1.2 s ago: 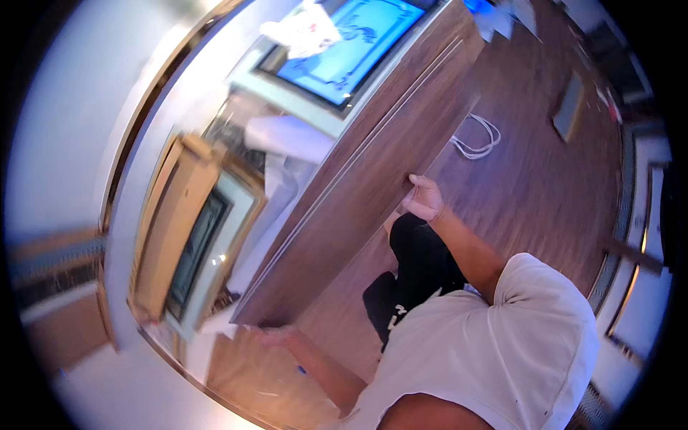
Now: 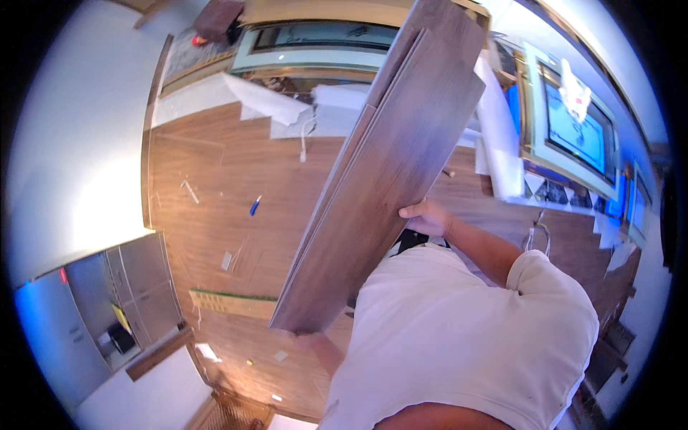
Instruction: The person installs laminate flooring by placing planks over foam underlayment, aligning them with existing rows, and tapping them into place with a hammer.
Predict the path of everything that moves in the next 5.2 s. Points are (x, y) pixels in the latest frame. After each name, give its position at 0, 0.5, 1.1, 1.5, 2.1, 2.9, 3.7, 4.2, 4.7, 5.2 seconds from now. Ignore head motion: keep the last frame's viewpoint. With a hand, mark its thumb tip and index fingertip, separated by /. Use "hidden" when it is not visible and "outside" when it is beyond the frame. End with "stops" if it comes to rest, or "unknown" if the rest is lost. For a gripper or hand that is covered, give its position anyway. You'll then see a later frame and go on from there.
stack of wood-grain laminate planks: (385, 177) (292, 151) (196, 142) (168, 145) (133, 178) (137, 171) (129, 158) (119, 167) (126, 184) (144, 162)
staggered bunch of wood-grain laminate planks: (357, 145) (244, 135) (162, 131) (140, 147) (117, 186) (124, 169) (118, 147) (110, 155) (112, 193) (113, 230)
left hand: (288, 331)/(287, 318) (273, 324)/(274, 314) (198, 279)/(203, 272) (174, 273)/(179, 268) (117, 257)/(119, 245) (127, 257)/(130, 254) (130, 241)/(134, 244) (111, 192)/(119, 191) (104, 218)/(109, 220) (108, 261)/(114, 263)
right hand: (404, 214)/(389, 198) (289, 187)/(279, 176) (178, 200)/(178, 190) (156, 179)/(162, 172) (163, 90)/(164, 90) (163, 108)/(165, 112) (126, 170)/(128, 169) (122, 187)/(126, 186) (128, 193)/(131, 188) (140, 140)/(147, 138)

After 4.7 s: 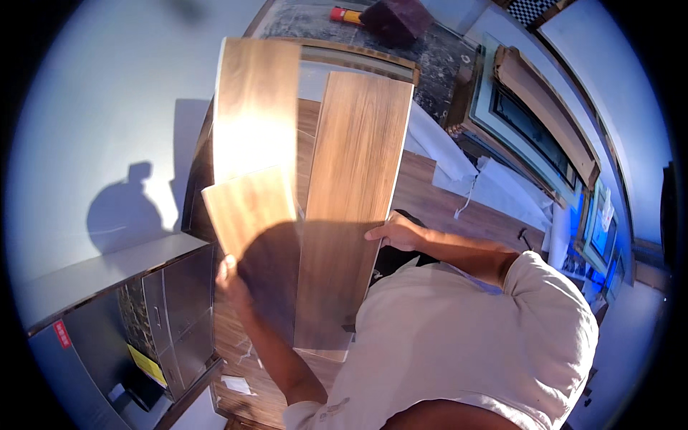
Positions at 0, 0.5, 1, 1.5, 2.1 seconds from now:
stack of wood-grain laminate planks: (346, 210) (402, 187) (456, 114) (422, 59) (363, 140)
staggered bunch of wood-grain laminate planks: (258, 204) (203, 264) (272, 274) (307, 263) (327, 286)
left hand: (229, 257)/(238, 261) (203, 329)/(206, 327) (264, 333)/(268, 328) (295, 312)/(306, 309) (319, 324)/(337, 335)
right hand: (369, 235)/(360, 221) (432, 156)/(429, 155) (475, 115)/(477, 114) (446, 82)/(452, 80) (361, 124)/(375, 120)

